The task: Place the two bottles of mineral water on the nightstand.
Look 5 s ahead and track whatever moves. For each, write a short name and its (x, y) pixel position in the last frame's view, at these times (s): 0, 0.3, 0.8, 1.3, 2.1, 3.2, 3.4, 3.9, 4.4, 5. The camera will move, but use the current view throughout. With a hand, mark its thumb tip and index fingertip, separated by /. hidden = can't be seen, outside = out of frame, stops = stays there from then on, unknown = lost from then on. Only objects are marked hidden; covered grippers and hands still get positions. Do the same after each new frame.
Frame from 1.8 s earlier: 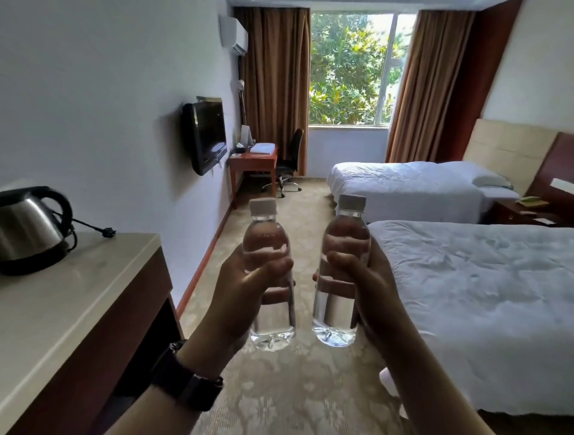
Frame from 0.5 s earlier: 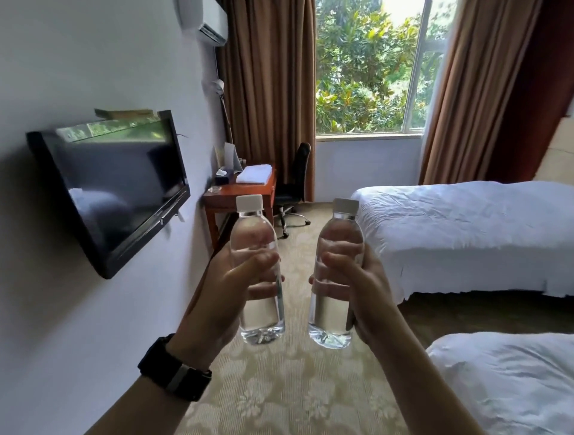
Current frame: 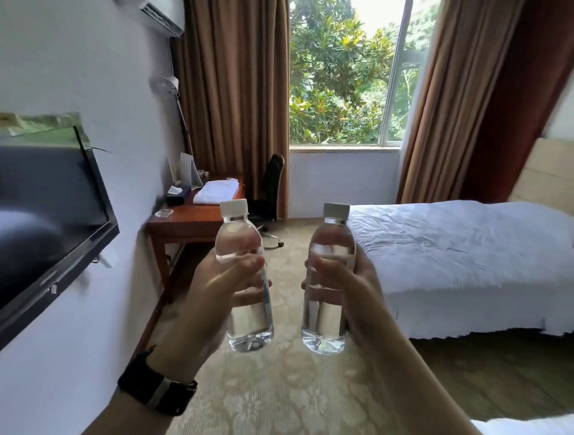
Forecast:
clear water bottle with white cap: (243, 279) (271, 177) (381, 164) (492, 164) outside outside outside outside outside outside
clear water bottle with white cap: (329, 281) (318, 195) (421, 180) (533, 183) outside outside outside outside outside outside
left hand: (262, 262)/(264, 249) (286, 177)/(283, 175) (390, 168)/(390, 165) (504, 178)/(506, 174) outside outside outside outside outside outside
right hand: (314, 261)/(317, 239) (310, 181)/(313, 172) (417, 165)/(426, 163) (531, 176)/(544, 174) outside outside outside outside outside outside

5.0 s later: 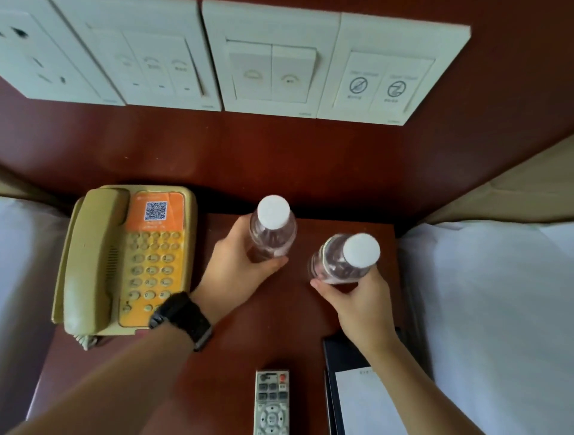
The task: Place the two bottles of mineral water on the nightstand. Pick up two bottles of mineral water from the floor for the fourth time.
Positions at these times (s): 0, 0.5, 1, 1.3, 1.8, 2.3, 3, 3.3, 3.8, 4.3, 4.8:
clear water bottle with white cap: (273, 230) (284, 213) (290, 210) (291, 209) (309, 208) (309, 208) hidden hidden hidden hidden hidden
clear water bottle with white cap: (343, 259) (338, 222) (333, 212) (335, 213) (354, 217) (354, 217) hidden hidden hidden hidden hidden
left hand: (285, 260)/(268, 219) (285, 248)/(280, 208) (297, 247)/(290, 205) (303, 245)/(290, 209) (292, 229)/(263, 174) unknown
right hand: (310, 285)/(334, 256) (313, 253)/(329, 223) (306, 246)/(326, 207) (309, 248)/(325, 210) (339, 220)/(391, 150) unknown

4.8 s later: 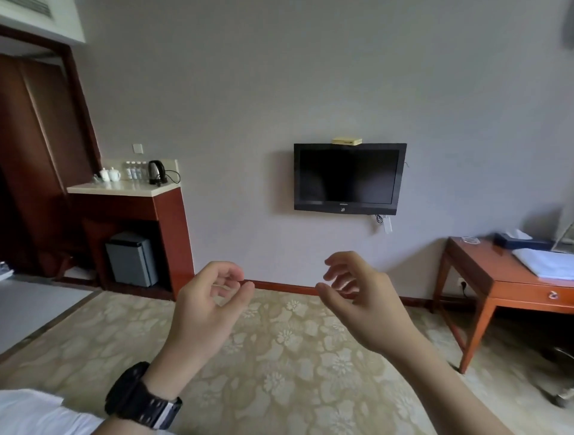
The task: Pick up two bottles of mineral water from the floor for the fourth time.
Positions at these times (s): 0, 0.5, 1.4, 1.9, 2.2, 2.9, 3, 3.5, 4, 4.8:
left hand: (250, 286)/(245, 276) (246, 212)/(245, 205) (157, 184)/(155, 180) (110, 173)/(108, 170) (74, 173)/(72, 169) (29, 165)/(24, 165) (20, 161)/(15, 162) outside outside outside
right hand: (320, 288)/(322, 267) (281, 200)/(280, 194) (172, 176)/(170, 173) (125, 164)/(122, 163) (86, 166)/(85, 162) (43, 163)/(42, 160) (33, 161)/(33, 159) outside outside outside

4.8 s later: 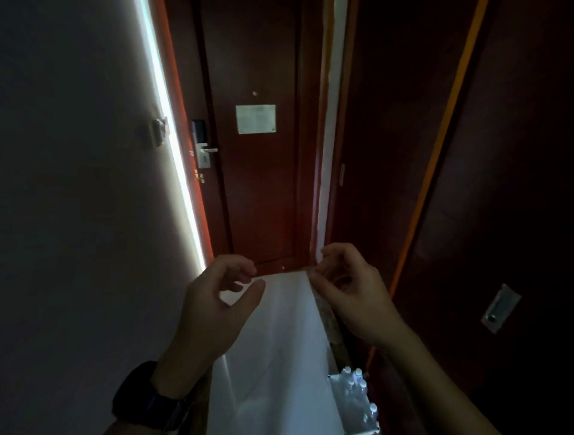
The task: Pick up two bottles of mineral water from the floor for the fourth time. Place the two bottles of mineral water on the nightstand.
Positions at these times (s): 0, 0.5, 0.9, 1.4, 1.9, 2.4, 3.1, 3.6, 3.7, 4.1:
clear water bottle with white cap: hidden (347, 373) (347, 373) (347, 373) (347, 378) (348, 356) (380, 220) (403, 197) (414, 206) (475, 397)
clear water bottle with white cap: hidden (351, 383) (351, 383) (351, 383) (350, 387) (356, 369) (397, 226) (415, 209) (421, 223) outside
left hand: (261, 282)/(258, 271) (336, 229)/(334, 226) (351, 252)/(351, 251) (347, 340)/(347, 335) (345, 384)/(352, 374) (347, 362)/(348, 355) (387, 221)/(390, 219) (412, 192)/(419, 195) (421, 201)/(435, 206) (458, 377)/outside
right hand: (310, 277)/(318, 254) (370, 237)/(379, 226) (381, 258)/(386, 256) (355, 350)/(361, 347) (343, 384)/(355, 386) (347, 364)/(359, 366) (394, 219)/(404, 216) (417, 195)/(434, 193) (424, 209)/(446, 206) (446, 422)/outside

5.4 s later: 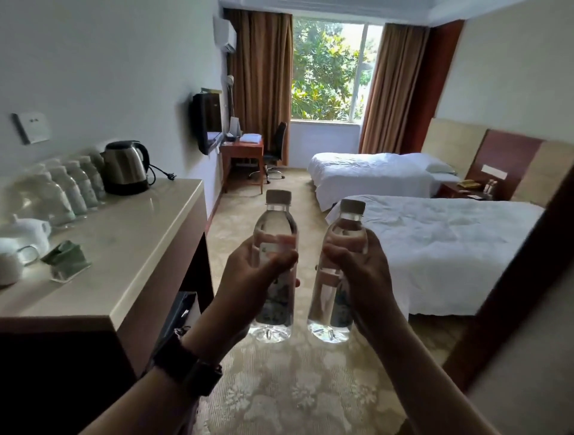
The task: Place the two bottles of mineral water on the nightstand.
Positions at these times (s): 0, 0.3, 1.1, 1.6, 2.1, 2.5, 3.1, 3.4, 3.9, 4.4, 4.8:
clear water bottle with white cap: (274, 269) (290, 193) (280, 135) (295, 126) (286, 119) (289, 113) (303, 107) (319, 108) (349, 113) (379, 113) (401, 117)
clear water bottle with white cap: (340, 273) (329, 187) (301, 135) (310, 124) (298, 116) (299, 110) (311, 107) (326, 108) (352, 115) (383, 116) (406, 121)
left hand: (298, 256)/(290, 245) (302, 182)/(296, 183) (286, 130)/(285, 129) (299, 122)/(298, 122) (291, 115)/(289, 117) (292, 109)/(291, 111) (306, 105)/(306, 106) (320, 105)/(322, 107) (351, 112)/(352, 111) (381, 111)/(383, 113) (403, 115)/(406, 117)
right hand: (325, 246)/(335, 230) (318, 177)/(324, 170) (297, 132)/(302, 129) (306, 123)/(309, 121) (295, 116)/(298, 114) (297, 109)/(299, 108) (310, 106)/(313, 105) (327, 106)/(328, 105) (354, 111)/(358, 110) (384, 112)/(389, 112) (408, 117)/(412, 118)

